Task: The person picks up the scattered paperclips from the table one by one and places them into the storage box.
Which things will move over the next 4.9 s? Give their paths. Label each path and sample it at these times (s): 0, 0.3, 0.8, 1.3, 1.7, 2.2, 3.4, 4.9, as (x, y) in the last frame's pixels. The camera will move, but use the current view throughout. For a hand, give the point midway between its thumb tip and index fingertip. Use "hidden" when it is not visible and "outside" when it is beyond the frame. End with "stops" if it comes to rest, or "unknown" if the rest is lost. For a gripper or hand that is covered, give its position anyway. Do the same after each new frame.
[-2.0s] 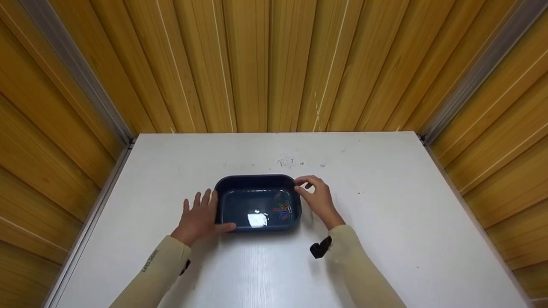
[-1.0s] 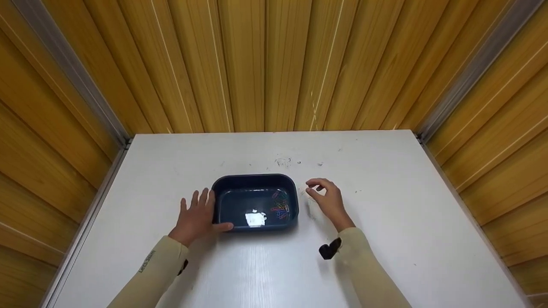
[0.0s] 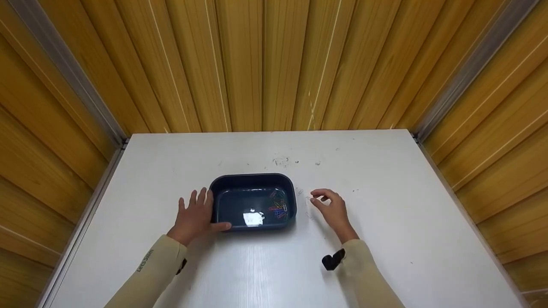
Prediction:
right hand: (316, 198) (316, 203) (317, 210) (314, 215) (313, 218) (313, 218) (314, 223) (314, 209)

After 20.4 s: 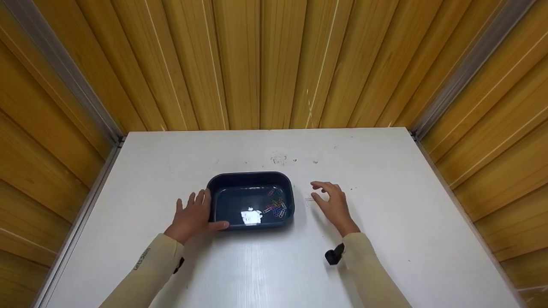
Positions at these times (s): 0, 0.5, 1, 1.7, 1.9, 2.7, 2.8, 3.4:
right hand: (316, 191) (319, 196) (318, 198) (314, 200) stops

